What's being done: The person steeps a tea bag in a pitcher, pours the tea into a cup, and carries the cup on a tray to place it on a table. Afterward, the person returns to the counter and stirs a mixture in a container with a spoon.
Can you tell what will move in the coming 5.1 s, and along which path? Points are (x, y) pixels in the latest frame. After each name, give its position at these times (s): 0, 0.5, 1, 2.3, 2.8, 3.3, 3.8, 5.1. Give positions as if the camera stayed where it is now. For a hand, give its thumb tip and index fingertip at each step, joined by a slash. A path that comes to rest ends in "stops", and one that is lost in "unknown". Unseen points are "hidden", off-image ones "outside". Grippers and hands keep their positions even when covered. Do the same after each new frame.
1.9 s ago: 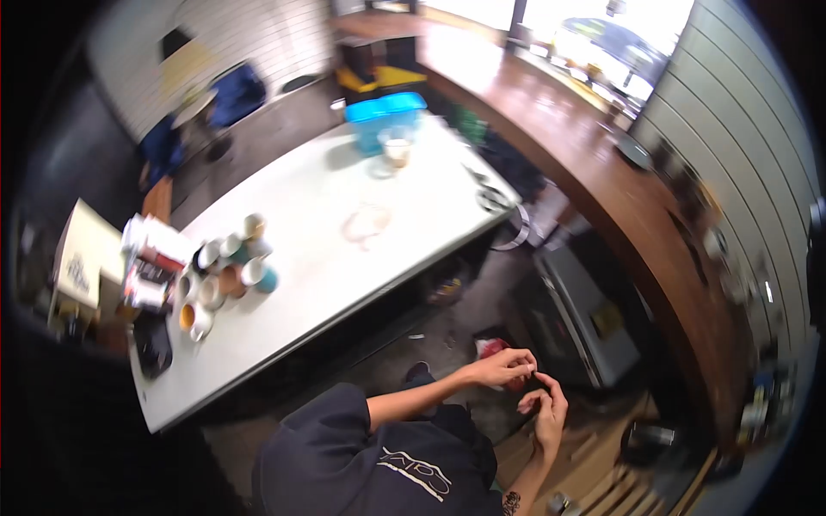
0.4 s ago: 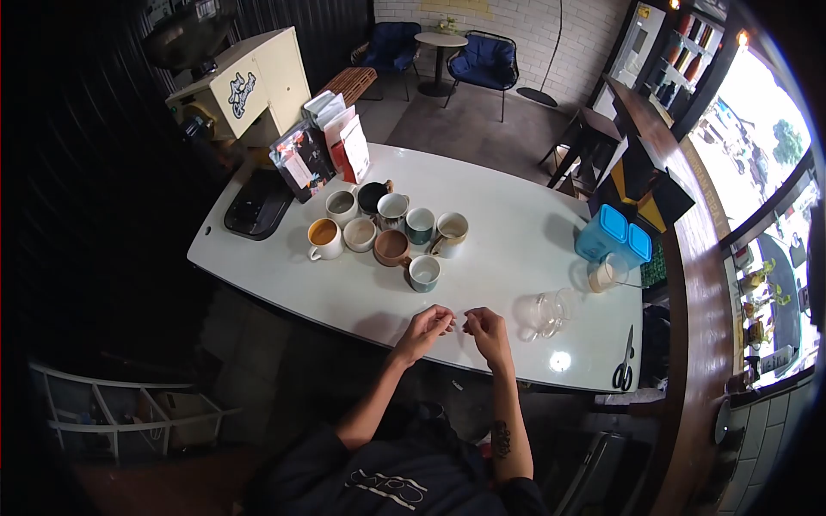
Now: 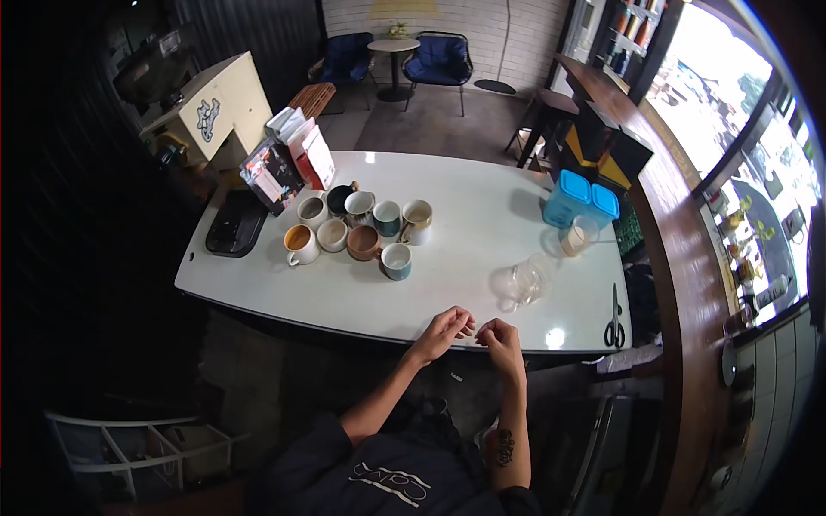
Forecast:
large cream mug: (722, 478) (722, 478) (722, 478) (722, 478) (722, 478) (724, 475) (714, 513) hidden
left hand: (466, 315)/(472, 324) (503, 400)/(505, 405) (496, 390)/(498, 396) (567, 426)/(545, 444) (641, 462)/(626, 470) (674, 484)/(670, 484) outside/(724, 493) unknown
right hand: (487, 331)/(480, 333) (503, 408)/(498, 411) (493, 431)/(490, 429) (598, 510)/(594, 511) (701, 501)/(703, 506) (721, 467)/(725, 486) unknown

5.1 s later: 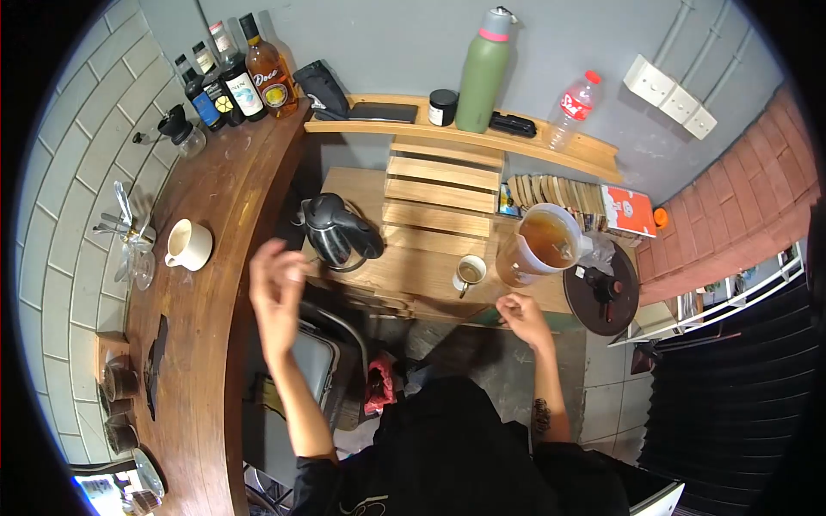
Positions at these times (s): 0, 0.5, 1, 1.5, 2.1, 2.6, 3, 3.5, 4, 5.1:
large cream mug: (188, 245) (188, 245) (188, 245) (182, 255) (184, 234) (490, 285) (526, 268) (460, 239) (165, 255) (166, 271)
tea bag on a string: hidden (562, 249) (564, 250) (563, 258) (561, 255) (563, 237) (575, 233) (458, 251) (167, 258) hidden
left hand: (298, 268)/(282, 243) (411, 351)/(412, 332) (414, 348)/(417, 332) (205, 254)/(175, 263) (206, 226)/(172, 244) (510, 307)/(491, 267) (536, 291)/(524, 256) (480, 265)/(451, 219) (184, 257)/(161, 246) (305, 320)/(302, 304)
right hand: (498, 307)/(499, 304) (587, 267)/(598, 246) (570, 270)/(571, 268) (593, 239)/(593, 235) (593, 232)/(591, 232) (588, 216)/(585, 217) (596, 213)/(592, 218) (534, 252)/(530, 240) (386, 291)/(371, 278) (510, 320)/(507, 298)

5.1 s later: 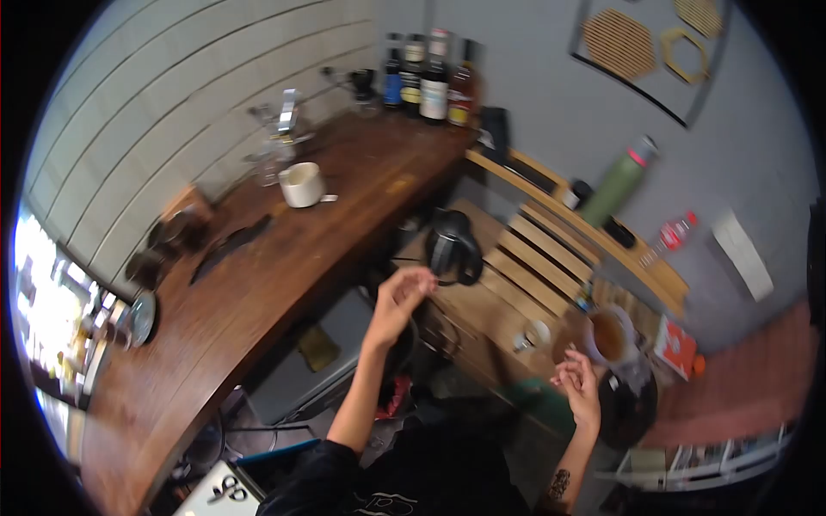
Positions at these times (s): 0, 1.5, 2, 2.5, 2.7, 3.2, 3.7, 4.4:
crumpled clear plastic bag: (634, 375) (634, 375) (635, 370) (655, 348) (633, 326) (594, 280) (584, 284) (583, 282)
left hand: (425, 284)/(427, 272) (599, 367)/(591, 334) (595, 367)/(589, 343) (600, 367)/(590, 327) (595, 372)/(580, 335) (560, 384)/(537, 361) (550, 390)/(529, 371) (565, 386)/(555, 368)
right hand: (561, 371)/(566, 354) (618, 363)/(624, 353) (624, 385)/(635, 367) (663, 349)/(664, 342) (637, 317)/(638, 320) (601, 276)/(605, 267) (586, 286)/(593, 277) (584, 293)/(582, 294)

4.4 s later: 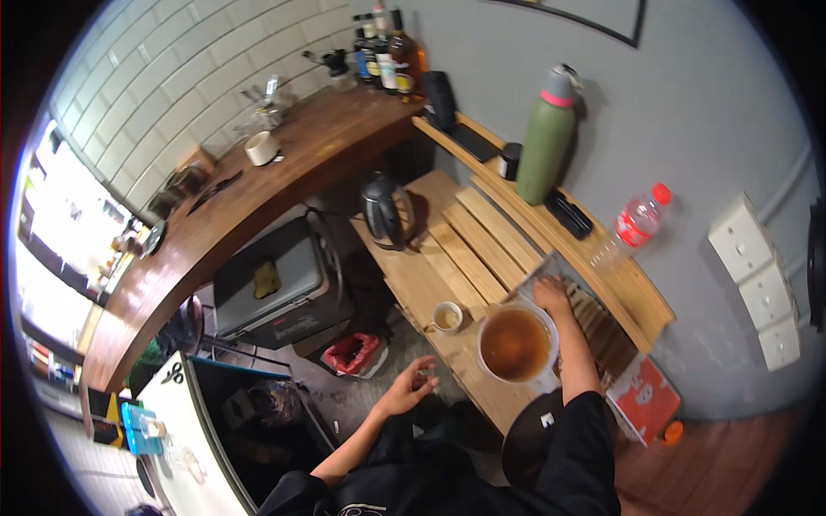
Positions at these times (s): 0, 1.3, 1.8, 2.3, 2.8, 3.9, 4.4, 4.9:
small white cup with a gold handle: (447, 317) (447, 317) (442, 367) (546, 450) (573, 447) stops
small black gooseneck kettle: (559, 454) (559, 454) (558, 453) (579, 501) (569, 509) (565, 503) (550, 494) (443, 392)
left hand: (436, 383)/(434, 357) (451, 335)/(451, 308) (451, 386)/(450, 359) (546, 469)/(555, 441) (561, 465)/(581, 433) (609, 378)/(600, 375) (509, 448)/(516, 439) (404, 416)/(409, 411)
right hand: (540, 291)/(541, 292) (503, 489)/(521, 488) (544, 461)/(581, 456) (569, 509)/(602, 507) outside/(589, 515) (553, 515)/(585, 509) (539, 510)/(572, 495) (442, 408)/(462, 384)

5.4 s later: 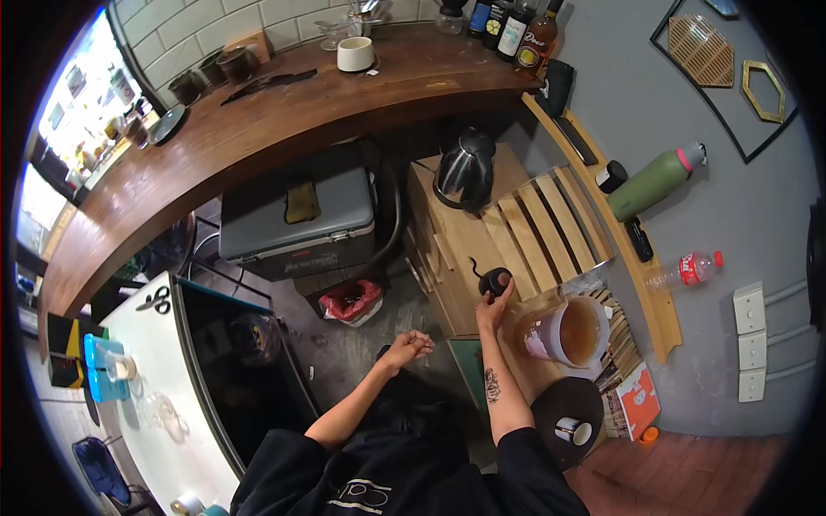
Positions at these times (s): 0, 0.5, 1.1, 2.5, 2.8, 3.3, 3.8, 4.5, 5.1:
small white cup with a gold handle: (574, 431) (574, 431) (574, 431) (562, 438) (521, 475) outside outside hidden hidden
round dark brown tray: (565, 423) (565, 423) (565, 423) (555, 434) (508, 472) outside outside hidden hidden
left hand: (424, 336)/(429, 341) (468, 319)/(470, 320) (486, 321)/(489, 323) (526, 409)/(518, 406) (453, 480)/(443, 482) outside outside unknown
right hand: (487, 293)/(511, 279) (495, 283)/(517, 275) (503, 410)/(507, 406) (579, 456)/(578, 460) (561, 462)/(562, 465) outside outside unknown

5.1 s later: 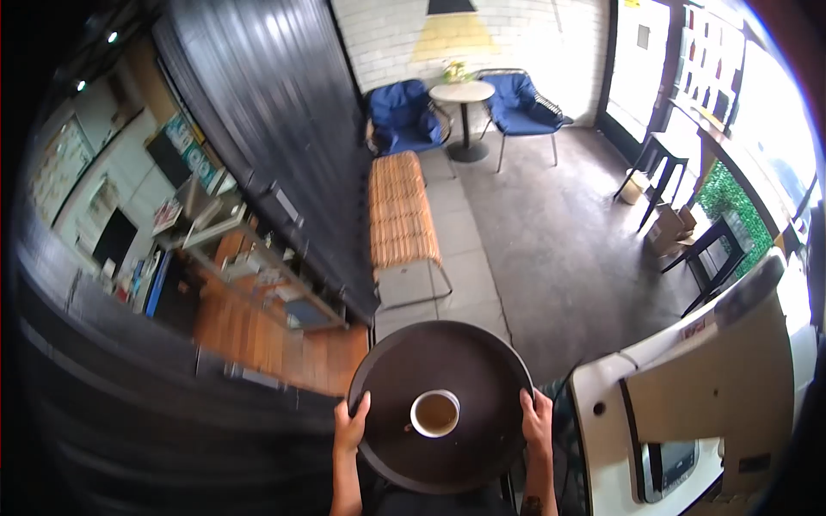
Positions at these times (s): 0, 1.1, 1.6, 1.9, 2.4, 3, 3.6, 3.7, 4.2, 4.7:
small white cup with a gold handle: (435, 413) (518, 142) (519, 94) (514, 86) (490, 59) (465, 59) (443, 80) stops
round dark brown tray: (441, 406) (520, 129) (519, 83) (511, 76) (492, 78) (458, 77) (453, 93) (454, 95) (451, 90) (468, 64)
left hand: (368, 393)/(371, 394) (476, 141)/(483, 153) (488, 98)/(488, 113) (484, 92)/(482, 107) (467, 91)/(468, 101) (443, 85)/(445, 94) (446, 93)/(450, 103) (447, 94)/(451, 103) (442, 95)/(444, 103) (448, 80)/(449, 87)
right hand: (524, 390)/(520, 400) (564, 158)/(562, 166) (549, 96)/(549, 100) (537, 86)/(542, 85) (492, 66)/(491, 59) (466, 63)/(464, 60) (441, 83)/(443, 81) (439, 84)/(441, 82) (446, 91)/(449, 87) (485, 69)/(485, 73)

